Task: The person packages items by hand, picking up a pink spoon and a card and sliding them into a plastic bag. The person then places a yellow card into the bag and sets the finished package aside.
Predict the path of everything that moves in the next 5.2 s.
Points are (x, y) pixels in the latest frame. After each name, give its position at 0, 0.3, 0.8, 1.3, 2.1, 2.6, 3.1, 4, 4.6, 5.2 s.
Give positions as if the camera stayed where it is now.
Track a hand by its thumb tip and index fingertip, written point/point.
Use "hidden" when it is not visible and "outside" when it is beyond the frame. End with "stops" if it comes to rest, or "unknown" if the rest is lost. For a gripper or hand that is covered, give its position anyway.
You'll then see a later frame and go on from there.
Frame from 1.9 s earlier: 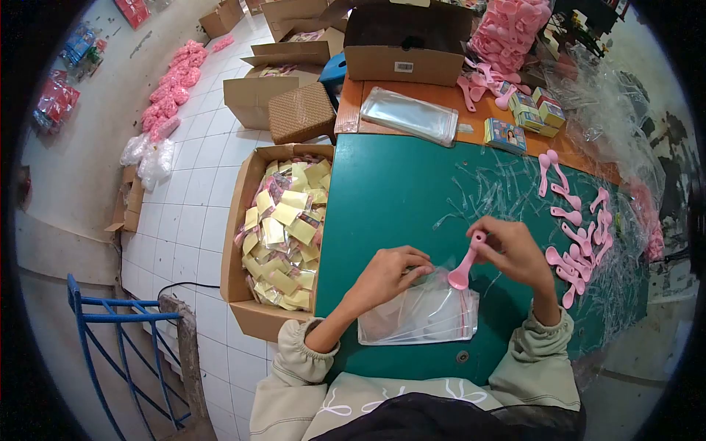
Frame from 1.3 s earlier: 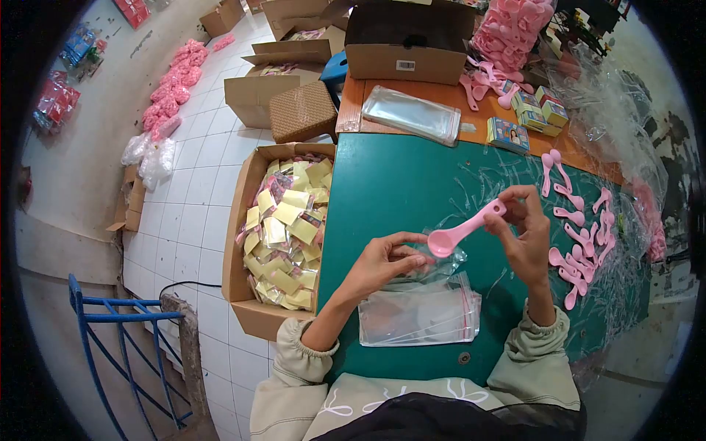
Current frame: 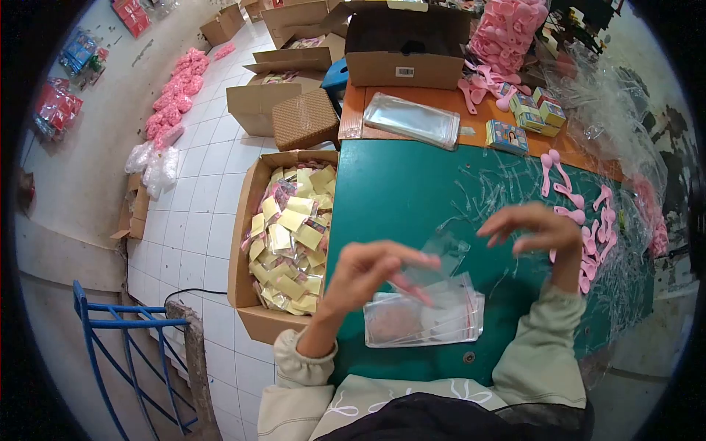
pink plastic spoon: (408, 288) (378, 261) (392, 250) (329, 265) (368, 257) (395, 262) (409, 253) (427, 269) (424, 241) (423, 234)
clear plastic bag: (425, 276) (391, 224) (404, 220) (312, 235) (359, 223) (412, 220) (422, 233) (438, 254) (434, 232) (409, 218)
picture card with yellow back: (506, 133) (506, 133) (509, 135) (475, 183) (446, 311) (519, 201) (472, 204) (443, 248) (429, 227) (404, 205)
left hand: (394, 252)/(420, 256) (358, 204)/(385, 209) (369, 199)/(392, 204) (304, 199)/(314, 210) (350, 189)/(367, 202) (396, 206)/(415, 214) (420, 214)/(432, 218) (448, 241)/(452, 209) (400, 246)/(400, 214) (394, 238)/(387, 217)
right hand: (506, 233)/(490, 217) (520, 136)/(530, 138) (532, 127)/(539, 122) (514, 172)/(511, 160) (453, 286)/(444, 265) (537, 182)/(539, 169) (505, 193)/(511, 184) (468, 242)/(468, 223) (458, 232)/(468, 224) (436, 259)/(426, 231)

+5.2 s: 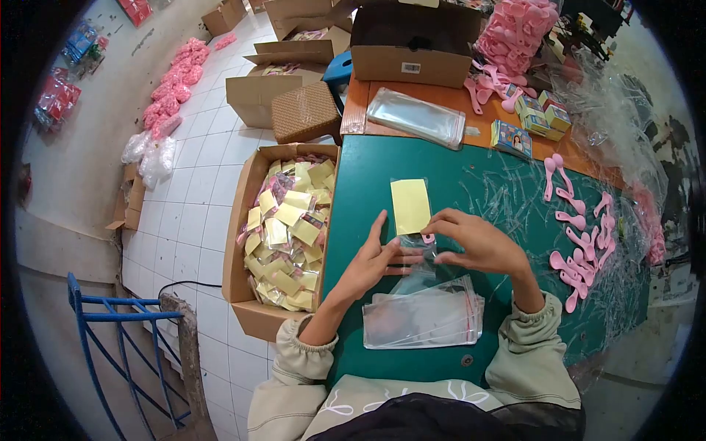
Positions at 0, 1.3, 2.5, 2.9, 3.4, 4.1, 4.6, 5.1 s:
clear plastic bag: (425, 278) (425, 278) (425, 278) (425, 278) (425, 278) (425, 278) (425, 278) (437, 260)
left hand: (397, 239)/(389, 216) (377, 244)/(390, 231) (401, 255)/(414, 248) (400, 254)/(411, 245) (407, 257)/(401, 252) (400, 252)/(396, 232) (352, 239)/(341, 223) (430, 258)/(432, 250)
right hand: (439, 261)/(429, 233) (406, 281)/(410, 269) (543, 203)/(541, 186) (435, 255)/(437, 240) (439, 242)/(440, 239) (440, 238)/(436, 226) (553, 185)/(556, 183) (574, 166)/(575, 160)

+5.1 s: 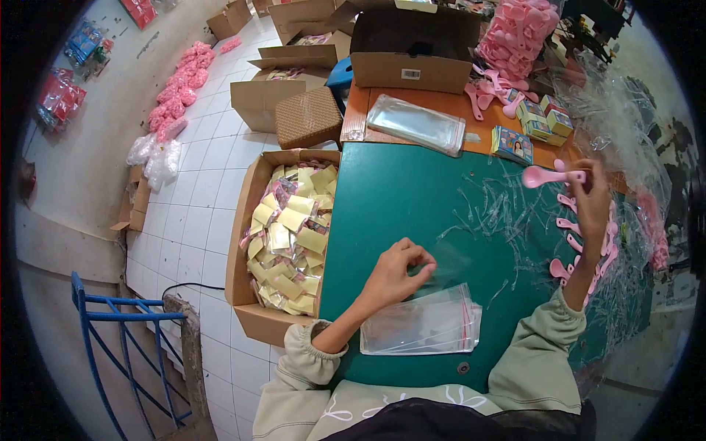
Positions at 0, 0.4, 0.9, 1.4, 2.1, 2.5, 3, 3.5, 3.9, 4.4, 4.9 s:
pink plastic spoon: (552, 176) (468, 221) (447, 242) (412, 244) (357, 276) (383, 268) (395, 278) (401, 286) (423, 281) (431, 251) (431, 209)
clear plastic bag: (434, 268) (427, 272) (422, 261) (410, 253) (318, 317) (383, 246) (400, 273) (410, 286) (430, 287) (435, 245) (437, 223)
picture card with yellow back: (513, 142) (513, 142) (513, 142) (513, 142) (512, 143) (515, 142) (455, 245) (434, 264) (435, 267) (435, 228) (430, 194)
left hand: (427, 266)/(429, 258) (429, 258)/(428, 256) (425, 249)/(434, 246) (398, 238)/(416, 235) (322, 253)/(346, 249) (382, 227)/(396, 227) (409, 248)/(417, 250) (423, 264)/(432, 243) (436, 274)/(430, 224) (400, 247)/(401, 217) (395, 232)/(384, 206)
right hand: (574, 173)/(576, 166) (489, 201)/(496, 190) (470, 213)/(467, 204) (552, 210)/(545, 206) (526, 145)/(533, 152) (536, 142)/(538, 135) (486, 237)/(482, 225) (463, 264)/(468, 252) (442, 273)/(452, 262) (460, 229)/(463, 227) (450, 217)/(450, 196)

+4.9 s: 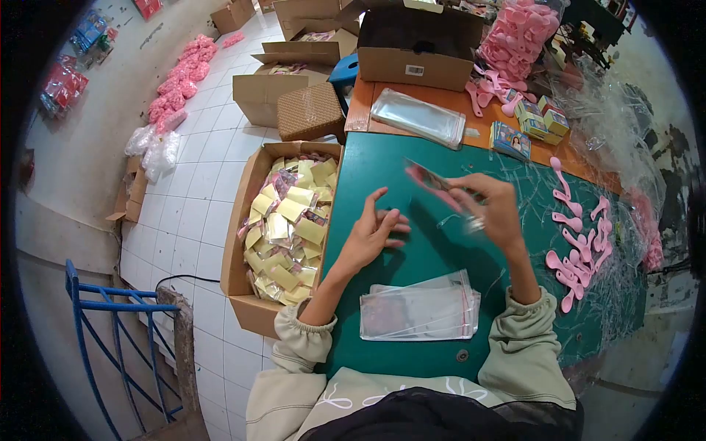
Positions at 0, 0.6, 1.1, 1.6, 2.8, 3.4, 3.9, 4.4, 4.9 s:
pink plastic spoon: (435, 191) (430, 207) (426, 218) (423, 226) (424, 230) (423, 230) (378, 237) hidden hidden
clear plastic bag: (443, 195) (414, 204) (413, 204) (413, 213) (411, 205) (407, 206) (367, 209) hidden hidden
picture card with yellow back: (432, 181) (412, 188) (412, 189) (411, 194) (410, 200) (406, 202) (365, 203) hidden hidden
pink plastic spoon: (561, 176) (561, 176) (561, 176) (561, 176) (561, 176) (561, 176) (561, 176) (567, 172) (491, 238)
left hand: (398, 215)/(387, 192) (398, 236)/(385, 200) (400, 234)/(383, 200) (400, 236)/(403, 222) (399, 239)/(395, 232) (400, 236)/(391, 227) (347, 240)/(344, 212) (413, 268)/(411, 250) (434, 283)/(433, 274)
right hand: (452, 201)/(451, 182) (415, 255)/(416, 242) (410, 261)/(412, 252) (523, 202)/(524, 197) (432, 234)/(432, 232) (430, 226)/(433, 218) (509, 192)/(508, 182) (581, 180)/(586, 178) (523, 239)/(522, 230)

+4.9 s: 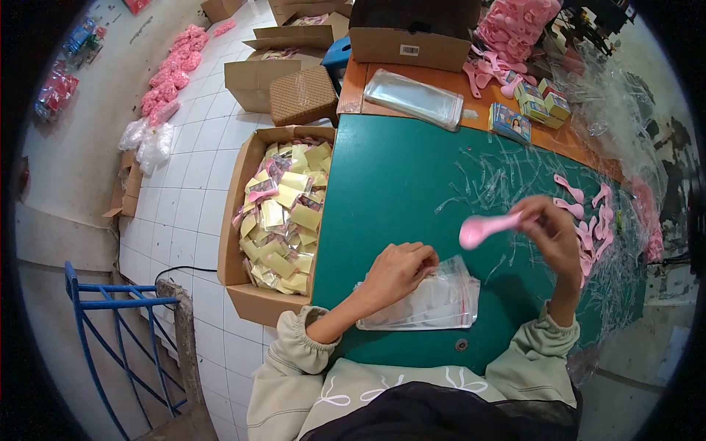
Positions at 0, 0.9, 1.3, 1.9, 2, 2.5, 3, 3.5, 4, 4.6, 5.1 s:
pink plastic spoon: (492, 226) (492, 224) (472, 239) (451, 257) (444, 261) (443, 255) (387, 209) (373, 236) (405, 242) (406, 277) (403, 282)
clear plastic bag: (428, 287) (441, 263) (439, 267) (445, 259) (444, 259) (445, 250) (405, 210) (386, 205) (413, 220) (422, 265) (424, 264)
picture card with yellow back: (511, 120) (511, 120) (511, 120) (511, 120) (511, 120) (511, 120) (511, 120) (513, 122) (477, 203) (426, 259) (422, 259)
left hand: (432, 270)/(431, 261) (429, 258)/(426, 240) (427, 248)/(425, 235) (438, 252)/(448, 248) (437, 248)/(449, 244) (430, 238)/(444, 236) (359, 186)/(379, 172) (351, 184)/(374, 171) (407, 205)/(423, 203) (429, 246)/(438, 215) (428, 250)/(427, 205)
right hand: (525, 226)/(524, 217) (515, 222)/(518, 204) (505, 226)/(504, 211) (476, 253)/(474, 227) (475, 256)/(469, 229) (485, 247)/(478, 233) (546, 143)/(548, 141) (535, 122)/(542, 119) (519, 191)/(514, 183) (462, 245)/(462, 241) (437, 255)/(437, 239)

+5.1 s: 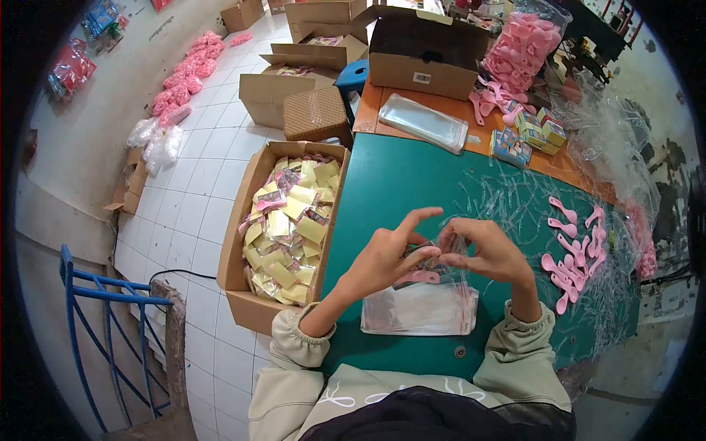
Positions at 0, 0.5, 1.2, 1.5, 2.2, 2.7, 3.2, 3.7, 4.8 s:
pink plastic spoon: (415, 277) (418, 239) (428, 225) (428, 225) (427, 225) (424, 231) (421, 238) (418, 244) (424, 235)
clear plastic bag: (435, 260) (435, 234) (420, 211) (409, 215) (410, 216) (405, 224) (406, 225) (406, 229) (409, 220)
picture card with yellow back: (430, 260) (426, 226) (408, 194) (405, 200) (405, 201) (404, 215) (403, 215) (401, 215) (407, 205)
left hand: (436, 252)/(436, 213) (395, 235)/(388, 195) (392, 225)/(381, 203) (392, 243)/(385, 215) (398, 248)/(396, 220) (403, 250)/(393, 221) (401, 253)/(385, 213) (396, 251)/(383, 213) (398, 251)/(396, 241)
right hand: (443, 257)/(443, 244) (456, 234)/(465, 233) (435, 229)/(433, 210) (428, 260)/(423, 246) (418, 269)/(418, 261) (416, 274)/(417, 265) (413, 277)/(414, 267) (446, 276)/(452, 265) (433, 245)/(437, 239)

